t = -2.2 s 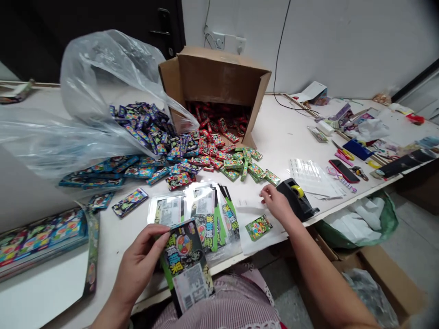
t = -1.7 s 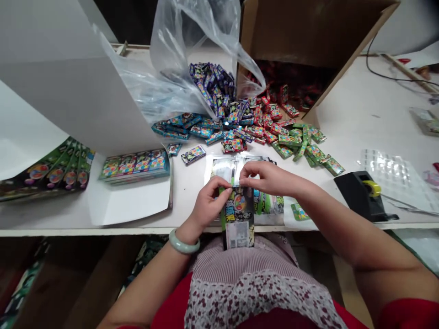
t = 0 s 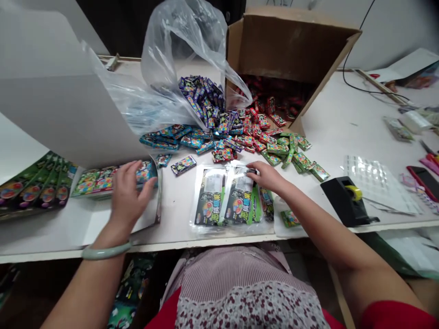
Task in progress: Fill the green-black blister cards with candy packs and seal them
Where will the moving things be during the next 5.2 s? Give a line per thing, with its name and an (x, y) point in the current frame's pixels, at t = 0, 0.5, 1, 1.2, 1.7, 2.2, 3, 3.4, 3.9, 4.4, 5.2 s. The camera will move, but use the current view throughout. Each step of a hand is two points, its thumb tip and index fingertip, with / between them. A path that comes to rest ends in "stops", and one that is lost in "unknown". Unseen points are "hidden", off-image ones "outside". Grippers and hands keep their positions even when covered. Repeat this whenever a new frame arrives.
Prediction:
green-black blister card: (239, 197) (239, 198) (235, 183) (236, 184) (219, 199) (212, 187) (228, 229) (228, 234) (227, 235) (229, 240) (222, 230)
left hand: (163, 181)/(154, 165) (236, 203)/(230, 182) (227, 192)/(230, 178) (222, 192)/(228, 180) (210, 185)/(214, 182) (211, 202)/(211, 199) (217, 207)/(213, 185) (212, 196)/(210, 189) (216, 195)/(214, 196) (217, 211)/(216, 209) (211, 196)/(213, 193)
right hand: (246, 177)/(245, 168) (241, 179)/(244, 173) (246, 183)/(241, 182) (240, 181)/(236, 183) (230, 192)/(232, 187) (221, 213)/(223, 205) (246, 201)/(251, 182) (242, 198)/(241, 192) (235, 197)/(236, 194) (241, 208)/(240, 209) (293, 191)/(290, 187)

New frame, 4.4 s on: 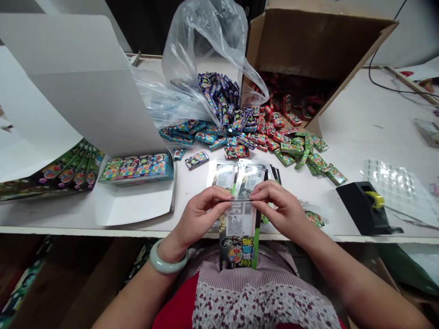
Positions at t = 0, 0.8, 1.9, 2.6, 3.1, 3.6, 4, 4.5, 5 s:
green-black blister card: (239, 234) (232, 224) (240, 229) (240, 228) (228, 201) (221, 183) (223, 190) (219, 186) (225, 194)
green candy pack: (334, 175) (334, 175) (334, 175) (334, 175) (335, 169) (338, 159) (267, 174) (273, 169) (264, 194)
left hand: (231, 204)/(230, 201) (224, 190)/(226, 187) (236, 195)/(236, 193) (238, 195)/(235, 188) unknown
right hand: (255, 203)/(253, 204) (308, 191)/(304, 186) (249, 189)/(253, 192) (238, 188)/(242, 189) (322, 159)/(320, 156) (338, 160)/(338, 160) (281, 177)/(269, 174) (272, 181)/(270, 158) (271, 208)/(256, 183)

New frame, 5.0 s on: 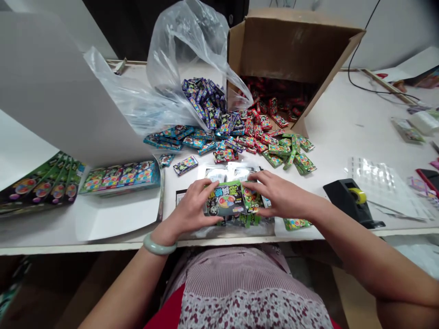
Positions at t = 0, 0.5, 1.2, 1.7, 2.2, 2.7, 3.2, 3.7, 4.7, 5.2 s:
green-black blister card: (214, 200) (219, 206) (215, 201) (215, 202) (218, 210) (217, 204) (203, 198) (203, 196) (209, 203) (208, 201)
green candy pack: (252, 197) (253, 204) (249, 195) (248, 199) (250, 209) hidden hidden hidden hidden hidden
red candy pack: (226, 155) (226, 155) (226, 155) (226, 155) (226, 155) (226, 155) (219, 152) (246, 185) (233, 193) hidden
left hand: (220, 217)/(220, 182) (223, 226)/(226, 189) (217, 223)/(223, 186) (219, 223)/(222, 187) (221, 227)/(225, 190) (219, 220)/(218, 184) (209, 212)/(202, 179) (208, 209)/(203, 180) (214, 218)/(212, 189) (210, 212)/(210, 185)
right hand: (258, 212)/(242, 188) (260, 214)/(241, 191) (254, 209)/(241, 185) (252, 209)/(242, 187) (252, 221)/(242, 195) (235, 187)/(230, 178) (220, 158)/(220, 155) (245, 179)/(244, 169) (242, 206)/(225, 181) (239, 148)/(240, 143)

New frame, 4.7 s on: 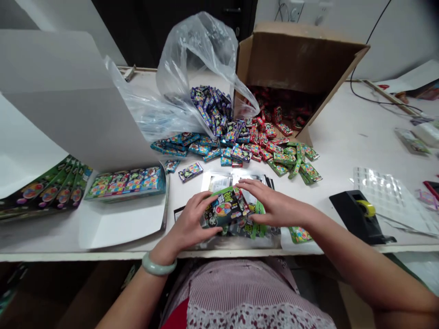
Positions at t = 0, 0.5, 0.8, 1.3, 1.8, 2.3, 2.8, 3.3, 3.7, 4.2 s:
green-black blister card: (215, 210) (214, 207) (210, 202) (217, 207) (216, 208) (211, 208) (201, 203) (207, 204) (219, 210) (224, 215)
purple candy pack: hidden (240, 151) (244, 150) (255, 182) (239, 195) hidden hidden hidden hidden hidden
blue candy pack: hidden hidden hidden (232, 154) (232, 154) (229, 151) (235, 158) (248, 191) (258, 189) (253, 206)
left hand: (220, 226)/(220, 196) (216, 220)/(217, 193) (214, 216)/(212, 189) (222, 223)/(218, 193) (224, 224)/(220, 193) (214, 221)/(211, 191) (209, 217)/(202, 189) (213, 219)/(206, 191) (220, 228)/(219, 197) (229, 232)/(226, 200)
right hand: (250, 215)/(234, 189) (246, 154)/(246, 149) (247, 155)/(248, 151) (259, 188)/(261, 171) (244, 196)/(240, 189) (235, 153)/(237, 150) (242, 160)/(240, 158) (256, 202)/(243, 177) (256, 201)/(249, 171) (247, 215)/(244, 185)

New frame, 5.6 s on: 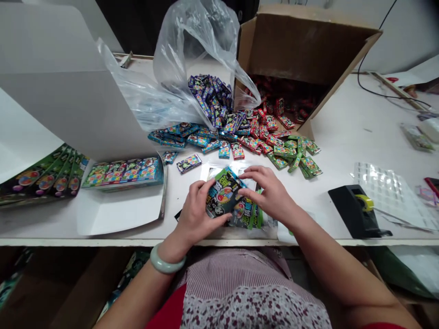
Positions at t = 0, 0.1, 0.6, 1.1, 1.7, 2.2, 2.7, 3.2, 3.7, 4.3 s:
green-black blister card: (219, 196) (224, 195) (234, 231) (232, 235) (229, 235) (233, 236) (236, 227) (236, 227) (238, 233) (232, 231)
left hand: (230, 214)/(218, 180) (231, 212)/(218, 178) (224, 218)/(220, 193) (220, 202)/(219, 192) (224, 200)/(222, 203) (225, 209)/(226, 203) (223, 199)/(223, 196) (223, 198)/(222, 195) (229, 201)/(229, 200) (231, 201)/(226, 200)
right hand: (241, 192)/(239, 178) (241, 195)/(237, 180) (250, 202)/(251, 197) (247, 203)/(247, 198) (238, 203)/(242, 206) (245, 208)/(243, 208) (298, 199)/(297, 198) (301, 199)/(301, 201) (253, 196)/(255, 200) (229, 194)/(234, 196)

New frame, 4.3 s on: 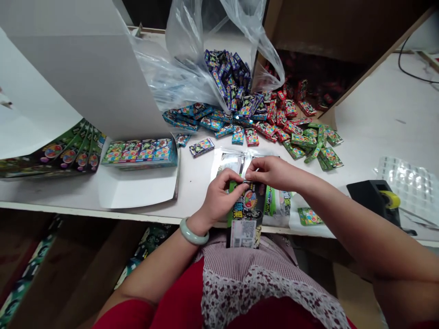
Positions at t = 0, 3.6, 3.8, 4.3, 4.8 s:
translucent sheet of oval stickers: (311, 216) outside (340, 193) (292, 208) (291, 206)
right hand: (244, 178)/(249, 180) outside (370, 207)/(359, 193) (320, 189)/(318, 178) (317, 186)/(312, 179)

